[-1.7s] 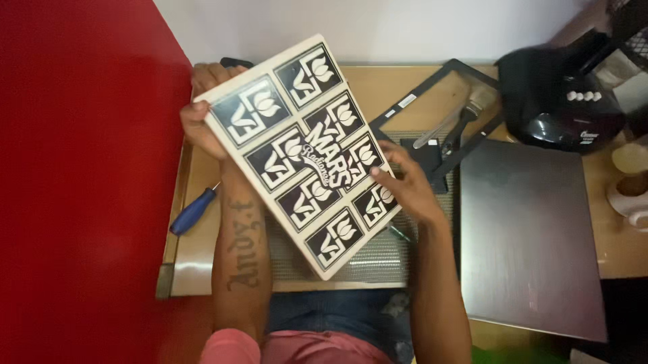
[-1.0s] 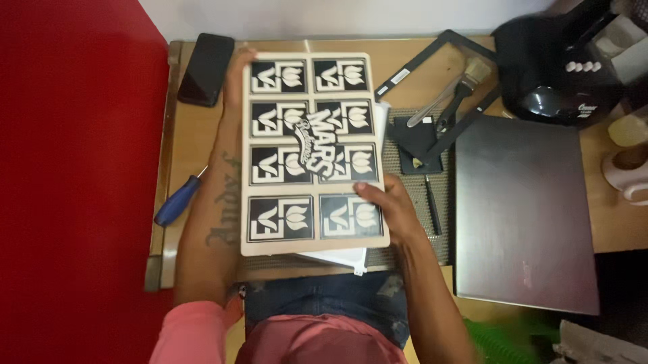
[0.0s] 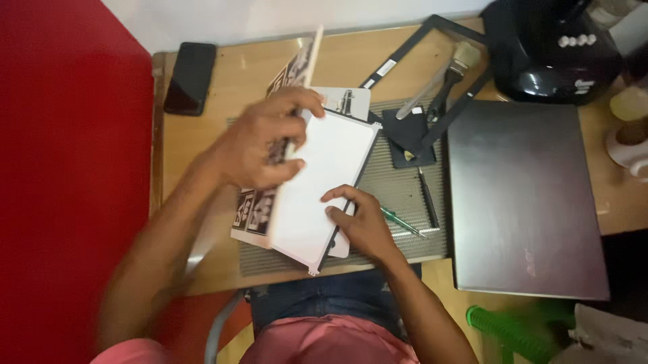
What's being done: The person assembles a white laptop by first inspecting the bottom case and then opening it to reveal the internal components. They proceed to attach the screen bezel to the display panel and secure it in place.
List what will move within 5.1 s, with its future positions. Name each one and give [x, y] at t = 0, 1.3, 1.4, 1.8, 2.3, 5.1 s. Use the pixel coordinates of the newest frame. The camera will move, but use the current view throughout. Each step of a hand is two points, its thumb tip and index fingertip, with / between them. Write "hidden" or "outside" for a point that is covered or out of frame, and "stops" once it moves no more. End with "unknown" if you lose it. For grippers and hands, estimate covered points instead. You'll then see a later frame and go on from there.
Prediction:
white laptop with stickers: [289, 167] [234, 174] [232, 175] [261, 169] [259, 151] [222, 116]
laptop display panel: [322, 187] [298, 172] [293, 175] [294, 176] [296, 159] [255, 141]
left hand: [303, 165]/[287, 154] [202, 132]/[203, 125] [207, 134]/[215, 136] [152, 288]/[156, 165] [191, 164]/[209, 172] unknown
right hand: [327, 215]/[323, 202] [334, 185]/[335, 176] [335, 164]/[339, 154] [295, 118]/[309, 98] [324, 103]/[334, 89] [260, 176]/[259, 148]

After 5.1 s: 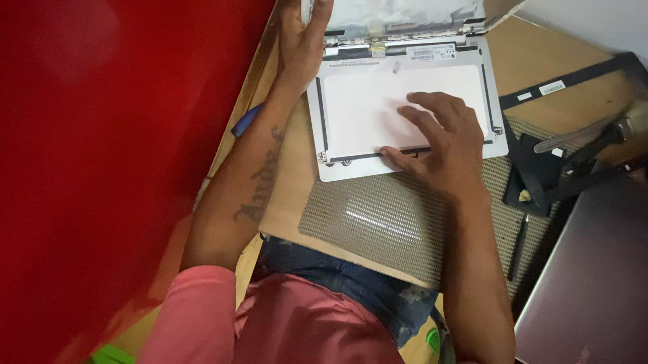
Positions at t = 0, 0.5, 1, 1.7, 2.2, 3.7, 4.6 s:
white laptop with stickers: [395, 61] [396, 60] [408, 55] [407, 55] [409, 56] [420, 69] [420, 69]
laptop display panel: [403, 106] [402, 106] [406, 108] [403, 106] [406, 104] [422, 112] [445, 82]
right hand: [381, 146]/[401, 115] [386, 147]/[396, 123] [390, 145]/[402, 123] [460, 149]/[483, 102] [481, 121]/[499, 98] [570, 90]/[537, 88] [609, 66]/[580, 66]

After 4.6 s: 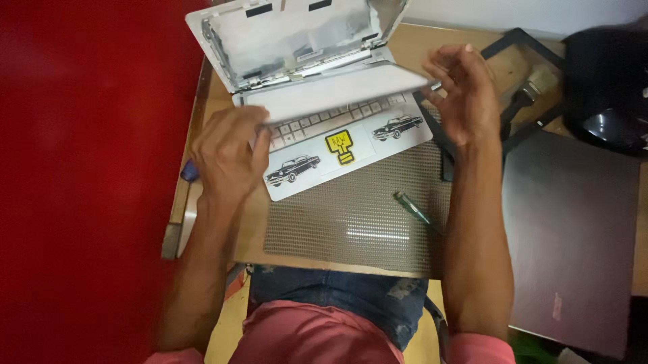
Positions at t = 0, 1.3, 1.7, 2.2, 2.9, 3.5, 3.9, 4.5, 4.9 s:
white laptop with stickers: [324, 113] [336, 115] [333, 115] [337, 119] [341, 128] [340, 123] [339, 126] [334, 121] [332, 119]
laptop display panel: [339, 93] [343, 64] [343, 62] [342, 61] [352, 75] [351, 70] [346, 74] [344, 69] [344, 64]
blue-handled screwdriver: [190, 170] [190, 170] [190, 170] [190, 170] [179, 144] [209, 173] [216, 174] stops
left hand: [262, 123]/[264, 114] [260, 62]/[262, 58] [255, 69]/[260, 69] [263, 68]/[261, 72] [239, 125]/[250, 115] [240, 131]/[246, 120] [266, 108]/[246, 114] [262, 96]/[240, 102] [264, 90]/[240, 101]
right hand: [464, 49]/[447, 54] [423, 73]/[432, 86] [428, 67]/[442, 89] [433, 67]/[441, 75] [430, 77]/[432, 70] [431, 76]/[429, 74] [435, 80]/[433, 77] [427, 74]/[432, 82] [424, 72]/[427, 73]

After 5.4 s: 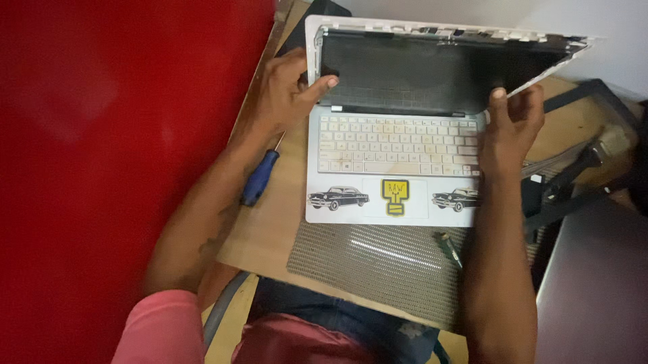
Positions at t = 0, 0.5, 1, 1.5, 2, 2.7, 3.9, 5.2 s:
laptop display panel: [417, 73] [417, 66] [414, 70] [411, 70] [405, 72] [409, 70] [399, 63] [409, 55]
left hand: [333, 77]/[319, 80] [334, 70]/[315, 77] [330, 75]/[311, 88] [334, 79]/[313, 87] [333, 86]/[319, 93] [338, 79]/[331, 84] [315, 80]/[321, 69] [339, 69]/[300, 85]
right hand: [499, 87]/[510, 103] [500, 83]/[509, 102] [501, 84]/[506, 96] [505, 84]/[508, 97] [496, 89]/[503, 94] [497, 86]/[501, 98] [486, 79]/[486, 76] [487, 80]/[501, 88]

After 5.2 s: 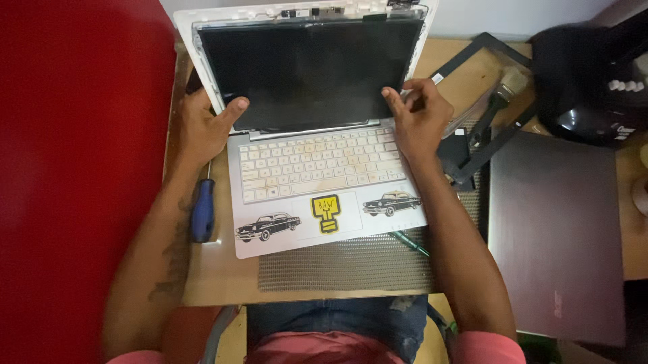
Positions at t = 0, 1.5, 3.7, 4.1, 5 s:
laptop display panel: [309, 75] [324, 73] [320, 74] [317, 73] [310, 72]
left hand: [246, 99]/[211, 121] [297, 76]/outside unknown
right hand: [387, 86]/[402, 91] [391, 74]/[413, 95] [363, 65]/outside [366, 59]/[389, 6] [441, 89]/[465, 46]

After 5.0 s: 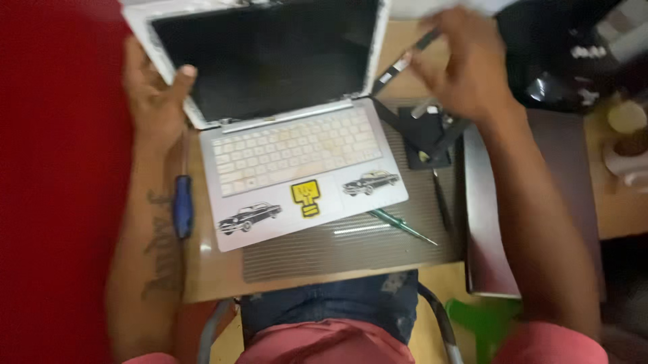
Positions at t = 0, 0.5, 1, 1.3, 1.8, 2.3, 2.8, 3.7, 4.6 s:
white laptop with stickers: [294, 131] [291, 134] [282, 136] [281, 136] [285, 137] stops
left hand: [193, 67]/[156, 33] [192, 69]/[164, 38] [188, 70]/[169, 47] [184, 69]/[170, 49] [191, 75]/[169, 42] [195, 74]/[168, 34] [197, 75]/[168, 48] [196, 77]/[168, 58] [199, 76]/[170, 55]
right hand: [401, 63]/[420, 18] [405, 144]/[414, 126] [406, 142]/[416, 130] [401, 125]/[413, 115] [358, 45]/[390, 39] [357, 71]/[382, 73] [359, 77]/[373, 75] [377, 7]/[388, 19] [407, 134]/[416, 120]

